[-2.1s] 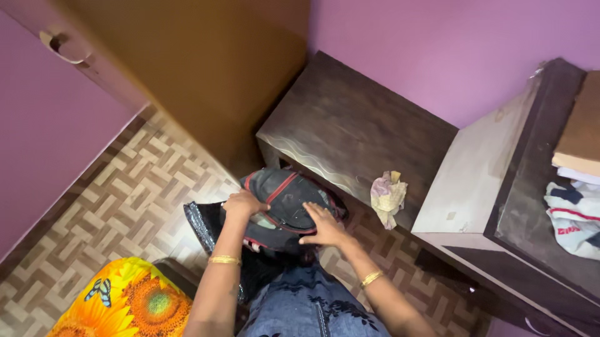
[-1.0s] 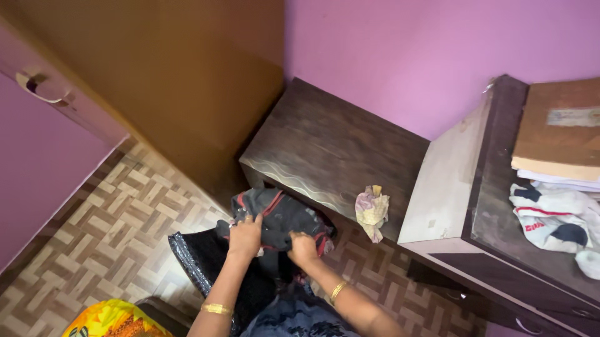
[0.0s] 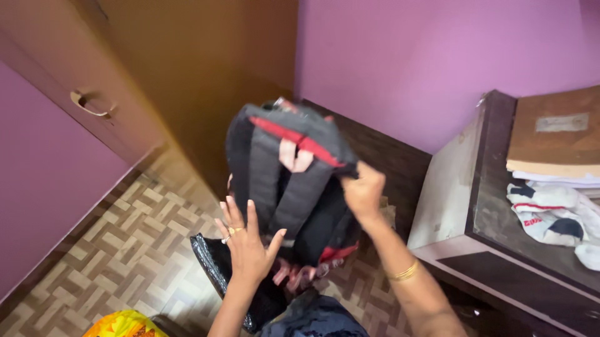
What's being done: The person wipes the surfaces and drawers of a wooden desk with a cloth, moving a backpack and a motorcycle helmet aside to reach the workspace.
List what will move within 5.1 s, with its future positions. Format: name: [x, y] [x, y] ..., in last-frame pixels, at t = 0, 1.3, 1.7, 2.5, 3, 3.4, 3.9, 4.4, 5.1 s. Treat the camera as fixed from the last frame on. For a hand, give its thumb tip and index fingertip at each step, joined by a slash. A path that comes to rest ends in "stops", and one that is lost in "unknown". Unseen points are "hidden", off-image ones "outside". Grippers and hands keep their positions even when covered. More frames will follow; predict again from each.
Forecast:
black and red backpack: [291, 185] [317, 113] stops
left hand: [283, 230]/[248, 200] [325, 154]/[321, 118] [327, 155]/[328, 125] [295, 193]/[285, 154] outside outside outside outside outside
right hand: [340, 168]/[342, 160] [352, 69]/[362, 56] [370, 126]/[371, 127] [313, 161]/[307, 156] [169, 332]/[157, 315] outside outside outside outside

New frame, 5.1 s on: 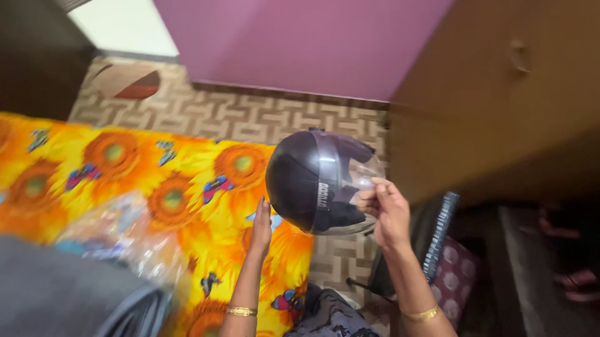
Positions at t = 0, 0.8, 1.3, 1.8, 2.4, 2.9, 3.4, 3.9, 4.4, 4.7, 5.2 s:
black motorcycle helmet: [322, 183] outside outside outside outside outside outside outside stops
crumpled pink and yellow cloth: outside outside outside outside outside outside outside outside [566, 331] outside outside
black chair with maroon patterned seat: [433, 262] [433, 262] [433, 262] [433, 262] [433, 262] [433, 262] [433, 262] [433, 262] [433, 262] [433, 262] [416, 259]
left hand: [265, 203]/[263, 196] outside/[587, 226] outside outside outside outside outside [585, 328]/[587, 304] [551, 290]/[564, 262] [513, 252]/[520, 216] [455, 216]/[454, 182]
right hand: [381, 186]/[373, 182] outside outside outside outside outside outside outside [537, 328]/[551, 316] outside outside

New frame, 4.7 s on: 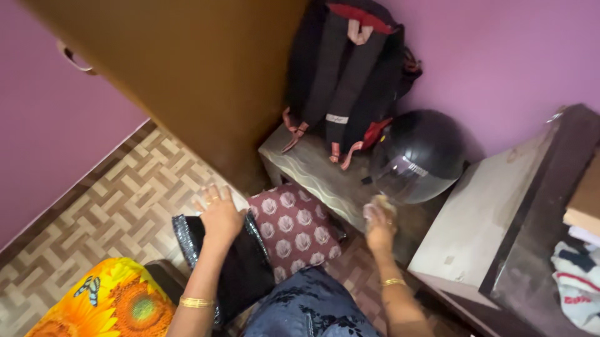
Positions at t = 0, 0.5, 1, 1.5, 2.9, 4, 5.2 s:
crumpled pink and yellow cloth: [380, 212] [392, 207] [387, 226] [388, 221] [388, 221] [388, 221] [376, 235]
black chair with maroon patterned seat: [258, 245] [252, 250] [253, 250] [253, 254] [307, 232] [306, 216] [303, 201]
left hand: [246, 211]/[223, 186] [202, 226]/[173, 206] [202, 224]/[185, 217] [203, 236]/[198, 228] [290, 220]/[268, 208] [293, 194]/[264, 185] [288, 178]/[262, 174]
right hand: [369, 218]/[368, 205] [385, 217]/[382, 205] [379, 239]/[378, 222] [281, 265]/[286, 256] [334, 283]/[327, 254] [350, 233]/[348, 228] [373, 255]/[367, 238]

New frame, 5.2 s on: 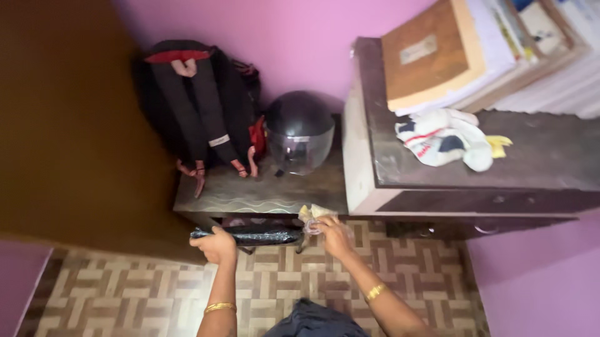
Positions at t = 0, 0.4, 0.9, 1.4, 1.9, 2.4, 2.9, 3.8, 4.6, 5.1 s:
crumpled pink and yellow cloth: [317, 219] [367, 205] [361, 176] [402, 218] [444, 180] [536, 218] [599, 186] [508, 202] [461, 199] [483, 189]
black chair with maroon patterned seat: [251, 235] [251, 229] [252, 223] [261, 221] stops
left hand: [216, 227]/[190, 240] [218, 221]/[194, 234] [221, 214]/[198, 226] [242, 203]/[203, 203] [415, 199]/[405, 176] [486, 224]/[488, 203] [452, 205]/[456, 191] [459, 206]/[463, 196] [429, 211]/[421, 202] [429, 206]/[425, 196]
right hand: [326, 236]/[312, 226] [347, 213]/[350, 204] [347, 188]/[350, 185] [404, 243]/[397, 221] [435, 198]/[434, 188] [537, 239]/[538, 226] [582, 197]/[598, 187] [489, 210]/[501, 201] [456, 201]/[462, 196] [469, 193]/[473, 187]

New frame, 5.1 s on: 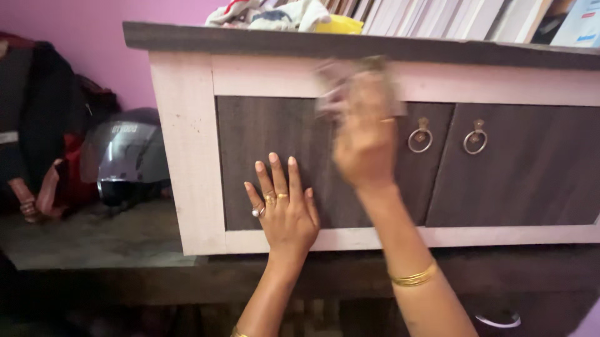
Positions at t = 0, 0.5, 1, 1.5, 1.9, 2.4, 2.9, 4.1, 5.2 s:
crumpled pink and yellow cloth: [358, 90] [356, 85] [203, 128] [193, 188] [304, 252] [387, 247] [436, 258] outside outside
left hand: [308, 189]/[290, 160] [312, 189]/[293, 160] [308, 221]/[291, 195] [285, 269]/[253, 243] [250, 269]/[226, 247] [236, 264]/[223, 246] [400, 256]/[403, 230] [522, 240]/[533, 220] [516, 249]/[529, 218]
right hand: [346, 117]/[342, 95] [341, 111]/[348, 77] [194, 157]/[171, 143] [196, 210]/[170, 197] [300, 270]/[284, 252] [378, 260]/[374, 246] [427, 258]/[430, 240] [599, 243]/outside outside

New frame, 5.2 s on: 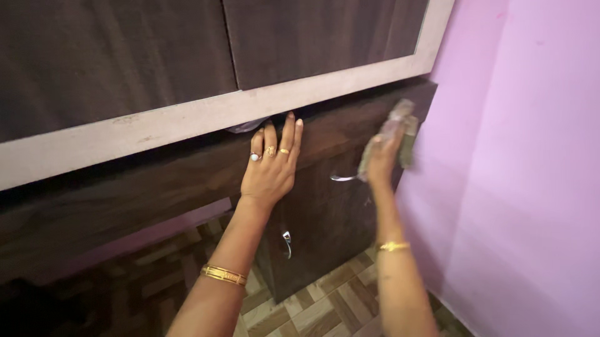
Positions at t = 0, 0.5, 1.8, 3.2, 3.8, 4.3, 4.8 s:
crumpled pink and yellow cloth: [394, 139] [329, 211] [334, 201] [360, 175] [370, 175] [368, 206] [385, 193]
left hand: [290, 153]/[294, 121] [298, 150]/[298, 121] [295, 150]/[295, 121] [319, 206]/[324, 185] [317, 212]/[325, 191] [315, 216]/[323, 194] [313, 218]/[323, 196]
right hand: [380, 140]/[403, 122] [314, 222]/[324, 202] [305, 205]/[335, 195] [335, 183]/[357, 173] [358, 180]/[376, 172] [366, 194]/[381, 196] [373, 186]/[395, 183]

